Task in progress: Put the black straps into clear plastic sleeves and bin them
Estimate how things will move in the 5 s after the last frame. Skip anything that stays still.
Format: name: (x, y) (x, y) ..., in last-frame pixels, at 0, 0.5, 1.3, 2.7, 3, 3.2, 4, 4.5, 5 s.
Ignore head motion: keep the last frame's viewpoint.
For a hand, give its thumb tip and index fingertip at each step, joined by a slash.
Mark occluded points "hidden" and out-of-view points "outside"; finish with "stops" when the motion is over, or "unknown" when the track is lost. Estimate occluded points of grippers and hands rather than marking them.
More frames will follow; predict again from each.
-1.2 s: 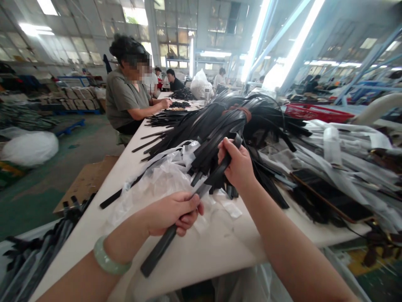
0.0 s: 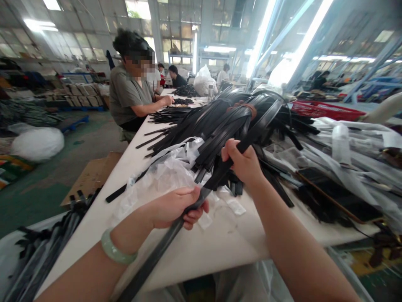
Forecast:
black strap: (217, 176) (183, 212) (172, 217) outside hidden hidden hidden hidden hidden
clear plastic sleeve: (163, 245) (161, 257) (167, 230) outside hidden hidden hidden hidden hidden
clear plastic sleeve: hidden hidden hidden hidden hidden hidden (178, 171) (177, 186) (176, 202)
left hand: (203, 185)/(205, 210) (196, 177)/(201, 199) (191, 170)/(197, 189) outside (36, 201)/(26, 189) (147, 196)/(157, 180) unknown
right hand: (226, 142)/(223, 161) (212, 150)/(220, 167) (194, 164)/(186, 168) unknown

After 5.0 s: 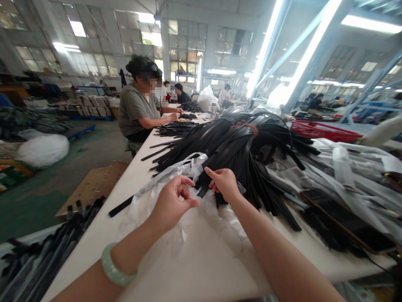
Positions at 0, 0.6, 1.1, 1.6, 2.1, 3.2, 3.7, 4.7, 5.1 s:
black strap: hidden (234, 155) (229, 158) (229, 165) (218, 172) (215, 180) (228, 182) (214, 189) (202, 206)
clear plastic sleeve: (183, 220) (189, 216) (189, 217) (191, 219) (186, 220) (177, 225) (166, 244) (158, 272) (171, 287)
left hand: (200, 202)/(193, 186) (200, 205)/(197, 187) (202, 205)/(196, 186) (200, 203)/(196, 183) (200, 194)/(190, 177) (195, 200)/(199, 208) (204, 211)/(192, 230) (204, 199)/(208, 224) (202, 197)/(211, 221)
right hand: (204, 168)/(208, 180) (216, 182)/(222, 185) (205, 194)/(210, 199) (220, 163)/(211, 174) (203, 181)/(192, 187) (214, 168)/(210, 171) (219, 172)/(218, 190) (209, 173)/(212, 186) (207, 179)/(204, 190)

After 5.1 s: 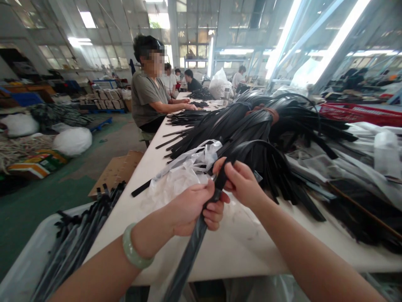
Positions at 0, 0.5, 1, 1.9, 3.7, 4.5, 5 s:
black strap: (217, 189) (213, 191) (203, 211) (187, 216) hidden hidden hidden
clear plastic sleeve: (190, 256) (184, 254) (173, 260) (174, 241) hidden hidden hidden
left hand: (216, 180)/(227, 202) (217, 179)/(225, 198) (221, 181)/(223, 201) (202, 164)/(212, 191) unknown
right hand: (223, 162)/(219, 174) (223, 161)/(219, 167) (227, 157)/(225, 163) (219, 163)/(219, 172) unknown

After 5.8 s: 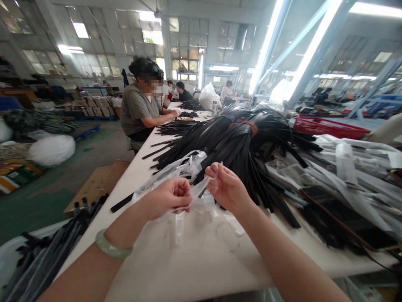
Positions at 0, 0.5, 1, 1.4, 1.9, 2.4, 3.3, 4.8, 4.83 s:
black strap: hidden hidden hidden hidden hidden hidden (224, 164) (211, 174) (210, 176)
clear plastic sleeve: (193, 195) (188, 190) (180, 203) (180, 206) (181, 206) (183, 216) (185, 219) (172, 243) (172, 246)
left hand: (198, 201)/(188, 196) (194, 191)/(179, 194) (192, 189)/(191, 175) (190, 187)/(192, 175) (189, 186)/(181, 177) (201, 200)/(196, 185) (200, 201)/(197, 186) (200, 194)/(193, 178) (202, 193)/(193, 179)
right hand: (215, 171)/(216, 172) (206, 173)/(212, 169) (195, 186)/(199, 173) (187, 194)/(193, 182) (213, 169)/(216, 177) (212, 172)/(220, 179) (201, 191)/(205, 190) (202, 178)/(192, 177) (202, 179)/(192, 177)

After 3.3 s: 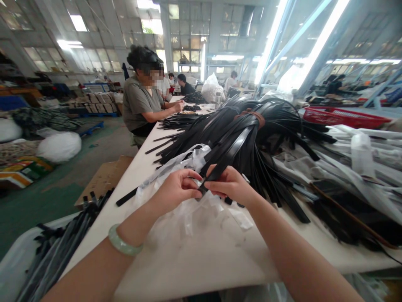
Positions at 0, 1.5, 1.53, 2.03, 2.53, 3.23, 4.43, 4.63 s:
black strap: (229, 157) (216, 168) (215, 170) (250, 151) (226, 171) (211, 176) (208, 192) (210, 186)
clear plastic sleeve: (189, 214) (177, 237) (177, 240) (234, 222) (216, 258) (182, 241) (159, 257) (159, 258)
left hand: (205, 196)/(201, 180) (204, 188)/(197, 172) (206, 188)/(197, 173) (207, 262)/(209, 238) (150, 245)/(158, 227) (205, 193)/(213, 216) (204, 193)/(214, 208) (207, 202)/(216, 207)
right hand: (205, 185)/(210, 184) (206, 172)/(195, 171) (206, 173)/(196, 171) (246, 155)/(236, 147) (220, 180)/(211, 170) (224, 152)/(215, 162) (220, 159)/(219, 164) (232, 151)/(230, 157)

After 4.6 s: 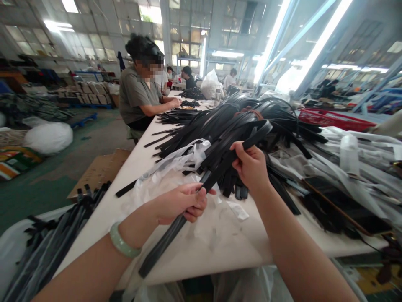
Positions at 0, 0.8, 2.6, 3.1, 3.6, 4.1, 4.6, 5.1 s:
black strap: (212, 178) (190, 202) hidden hidden (185, 227) (185, 216) (189, 208) (174, 222)
clear plastic sleeve: (163, 243) (163, 244) hidden hidden (177, 246) (182, 225) (185, 216) (171, 229)
left hand: (210, 192)/(217, 198) (201, 174)/(211, 188) unknown
right hand: (234, 145)/(231, 151) (212, 162)/(207, 164) unknown

